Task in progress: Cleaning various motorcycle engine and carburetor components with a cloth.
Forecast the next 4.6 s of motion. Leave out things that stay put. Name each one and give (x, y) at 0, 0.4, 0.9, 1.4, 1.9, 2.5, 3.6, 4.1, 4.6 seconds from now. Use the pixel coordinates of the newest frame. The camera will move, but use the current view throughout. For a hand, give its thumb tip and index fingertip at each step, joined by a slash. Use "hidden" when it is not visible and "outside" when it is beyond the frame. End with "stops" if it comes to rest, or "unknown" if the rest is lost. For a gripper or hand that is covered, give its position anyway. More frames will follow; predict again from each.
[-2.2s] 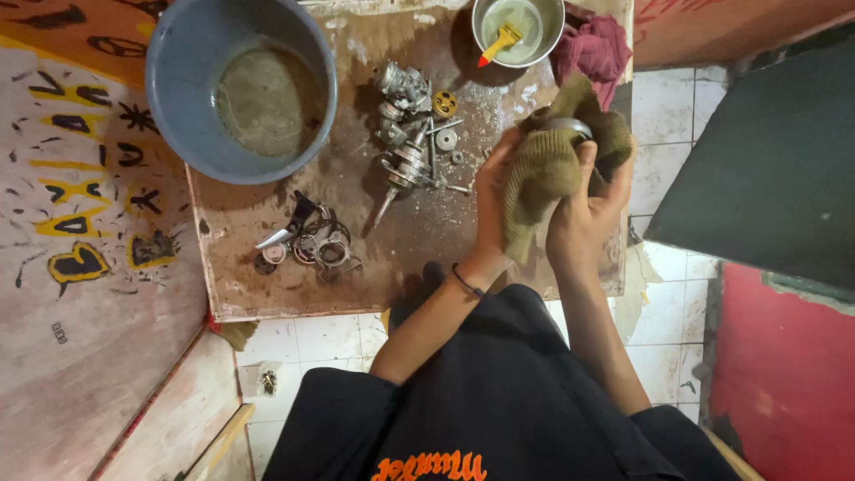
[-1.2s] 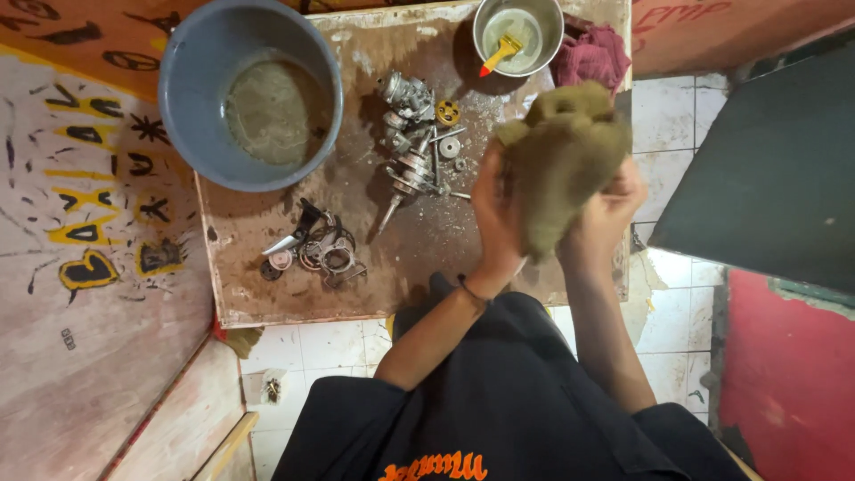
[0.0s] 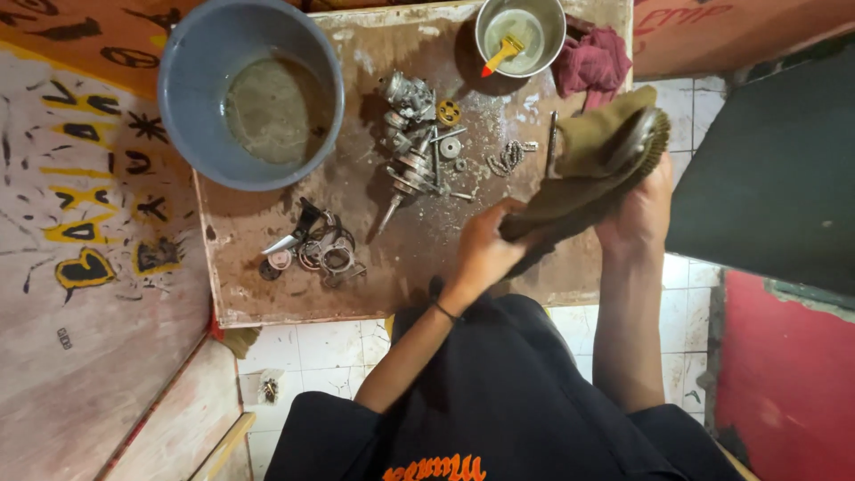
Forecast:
olive green cloth: (585, 171) (564, 161) (542, 161) (537, 173) (576, 156) (503, 175) (557, 161) (530, 151) (537, 161)
round metal cap: (636, 140) (604, 152) (569, 150) (600, 143) (630, 136) (488, 132) hidden hidden hidden
left hand: (538, 235)/(524, 207) (509, 189)/(534, 154) (516, 151)/(514, 132) (529, 142)/(521, 147) (497, 233)/(498, 220) (449, 103)/(495, 107) (489, 157)/(538, 111) (490, 142)/(526, 126) (577, 196)/(579, 135)
right hand: (643, 135)/(633, 113) (625, 142)/(615, 138) (586, 160)/(577, 152) (565, 167)/(544, 163) (683, 131)/(652, 109) (523, 193)/(503, 172) (491, 222)/(505, 149) (626, 174)/(637, 80) (575, 176)/(562, 161)

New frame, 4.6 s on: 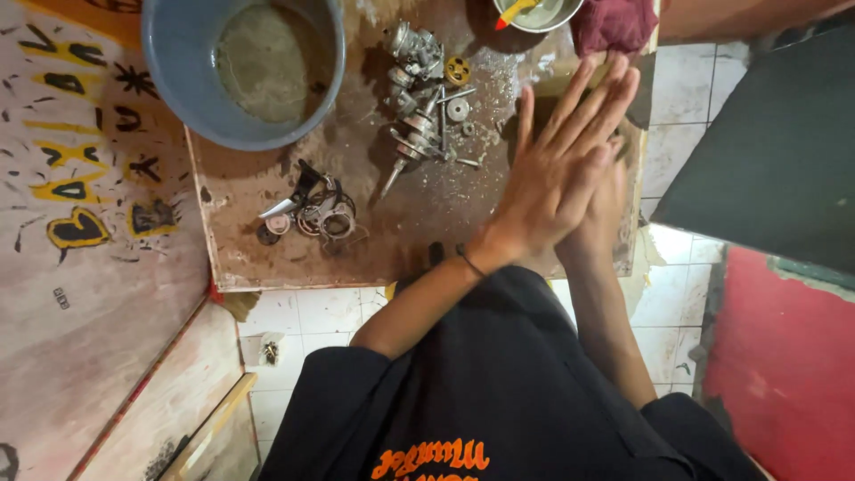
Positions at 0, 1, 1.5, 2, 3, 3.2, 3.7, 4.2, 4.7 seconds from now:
olive green cloth: (555, 134) (570, 154) (572, 145) (590, 121) (563, 145) (536, 146) (558, 120) (586, 116) (586, 154)
round metal cap: hidden (602, 145) (600, 136) (574, 135) (574, 119) (532, 108) (571, 115) (600, 139) (567, 125)
left hand: (598, 174)/(605, 106) (519, 153)/(536, 144) (529, 166)/(520, 132) (544, 154)/(539, 110) (550, 146)/(547, 121) (508, 115)/(509, 102) (536, 135)/(529, 113) (561, 172)/(550, 136) (565, 155)/(552, 112)
right hand: (594, 152)/(579, 135) (651, 141)/(618, 130) (645, 124)/(615, 120) (609, 123)/(591, 108) (599, 110)/(585, 115) (571, 148)/(563, 113) (572, 137)/(584, 114) (625, 139)/(613, 118) (623, 143)/(606, 132)

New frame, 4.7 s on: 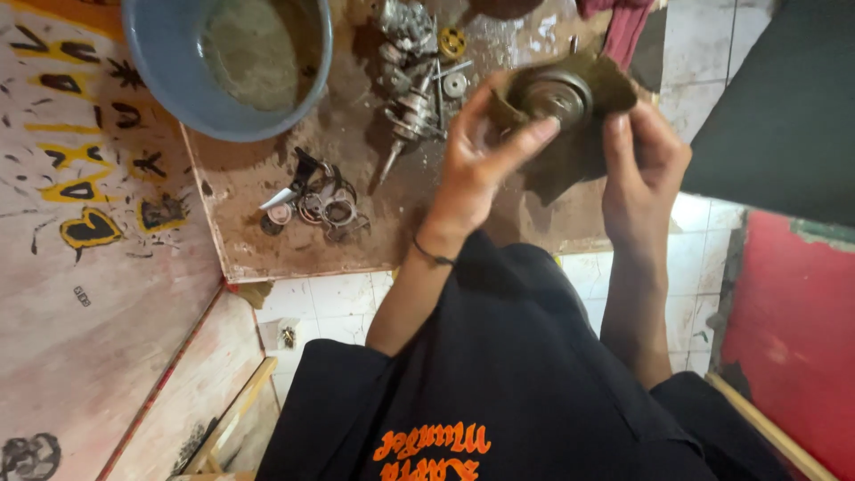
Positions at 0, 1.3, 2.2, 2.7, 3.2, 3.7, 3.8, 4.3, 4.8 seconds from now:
olive green cloth: (577, 131) (578, 203) (580, 198) (646, 133) (575, 138) (614, 127) (633, 122) (607, 97) (594, 108)
round metal cap: (550, 102) (451, 199) (519, 199) stops
black rubber ring: hidden (520, 165) (564, 164) (585, 126) (569, 117) (589, 153) (578, 137) (574, 85) hidden
left hand: (550, 134)/(535, 88) (468, 207)/(463, 204) (536, 174)/(533, 153) (573, 136)/(578, 123) (569, 134)/(576, 119) (582, 147)/(594, 133) (558, 131)/(563, 119) (562, 113)/(563, 105) (588, 121)/(577, 97)
right hand: (614, 116)/(596, 105) (515, 176)/(527, 154) (569, 159)/(573, 160) (715, 128)/(698, 94) (591, 121)/(594, 123) (668, 89)/(614, 110) (711, 86)/(668, 81) (589, 129)/(595, 96) (616, 99)/(605, 107)

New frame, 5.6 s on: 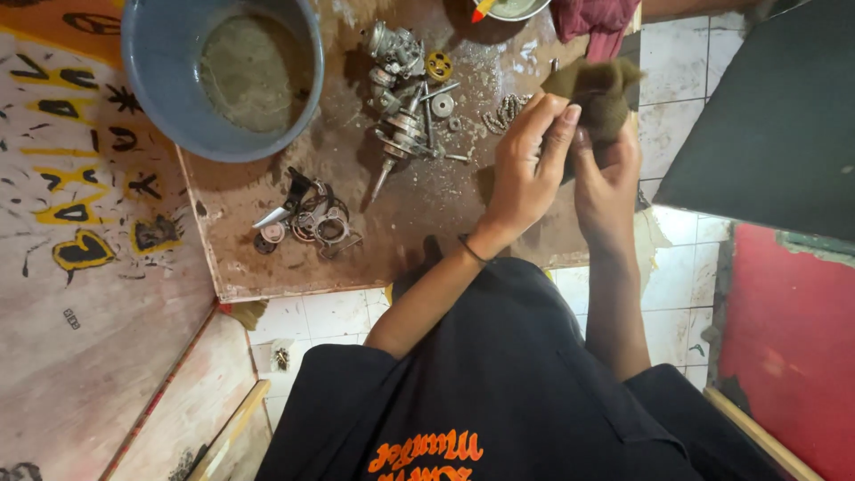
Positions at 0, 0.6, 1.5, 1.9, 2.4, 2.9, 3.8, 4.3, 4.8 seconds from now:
olive green cloth: (596, 96) (684, 166) (532, 211) (527, 213) (533, 213) (523, 209) (534, 221) (531, 212) (558, 178)
round metal cap: (513, 207) (513, 207) (513, 202) (511, 204) (510, 204) (508, 209) (510, 212) (517, 195) (529, 153)
black rubber ring: hidden (504, 184) (512, 200) (510, 202) (509, 201) (507, 207) (509, 210) (517, 194) (529, 150)
left hand: (575, 113)/(570, 117) (522, 182)/(512, 178) (511, 209)/(511, 204) (500, 202)/(499, 194) (507, 207)/(500, 195) (498, 206)/(498, 199) (505, 214)/(499, 207) (505, 189)/(501, 185) (507, 164)/(509, 127)
right hand: (573, 135)/(584, 98) (704, 160)/(717, 144) (519, 216)/(527, 207) (519, 214)/(525, 202) (518, 209)/(524, 205) (519, 213)/(517, 198) (518, 215)/(526, 215) (526, 197)/(525, 198) (544, 159)/(543, 153)

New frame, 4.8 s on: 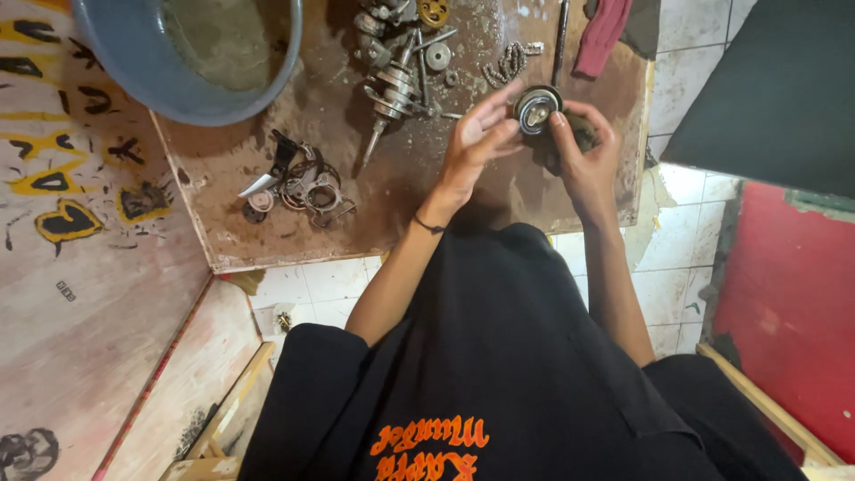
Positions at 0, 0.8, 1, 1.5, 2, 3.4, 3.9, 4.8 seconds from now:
olive green cloth: (568, 140) (571, 158) (580, 158) (589, 160) (576, 166) (543, 142) (542, 141) (579, 150)
round metal cap: (537, 112) (527, 133) (537, 140) (542, 145) (538, 149) (453, 84) (478, 96) (490, 106)
black rubber ring: (537, 108) (527, 129) (537, 136) (542, 139) (538, 142) (452, 84) (478, 95) (487, 109)
left hand: (513, 124)/(515, 81) (516, 146)/(531, 103) (522, 149)/(539, 103) (531, 145)/(542, 110) (531, 133)/(543, 113) (401, 50)/(469, 28) (424, 45)/(516, 44) (448, 62)/(483, 82)
right hand: (553, 118)/(552, 111) (546, 142)/(557, 129) (559, 137)/(571, 132) (565, 133)/(581, 131) (557, 138)/(569, 138) (553, 144)/(532, 139) (539, 152)/(519, 130) (611, 151)/(627, 95)

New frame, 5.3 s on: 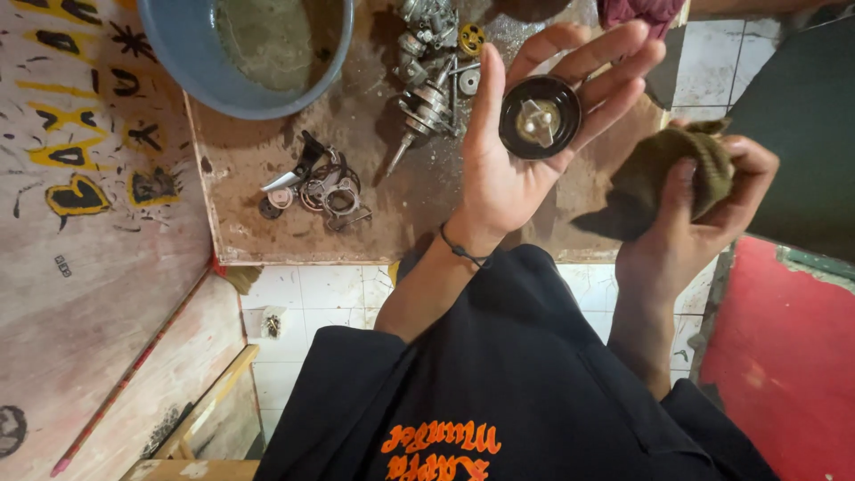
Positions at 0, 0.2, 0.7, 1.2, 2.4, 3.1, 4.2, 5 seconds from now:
olive green cloth: (668, 176) (616, 164) (654, 162) (569, 178) (541, 173) (571, 198) (495, 93) (478, 99)
round metal cap: (538, 119) (558, 129) (556, 136) (549, 135) (531, 114) (344, 188) (389, 218) (372, 193)
black rubber ring: (538, 118) (558, 128) (556, 137) hidden hidden hidden hidden hidden
left hand: (478, 49)/(576, 58) (495, 65)/(587, 96) (487, 55)/(532, 122) (508, 66)/(608, 97) (519, 61)/(587, 37) (353, 191)/(339, 171) (400, 221)/(386, 204) (386, 195)/(367, 180)
right hand: (692, 162)/(722, 154) (599, 167)/(627, 133) (630, 156)/(664, 138) (558, 176)/(567, 155) (536, 164)/(529, 129) (587, 178)/(575, 180) (478, 101)/(495, 74) (468, 111)/(489, 70)

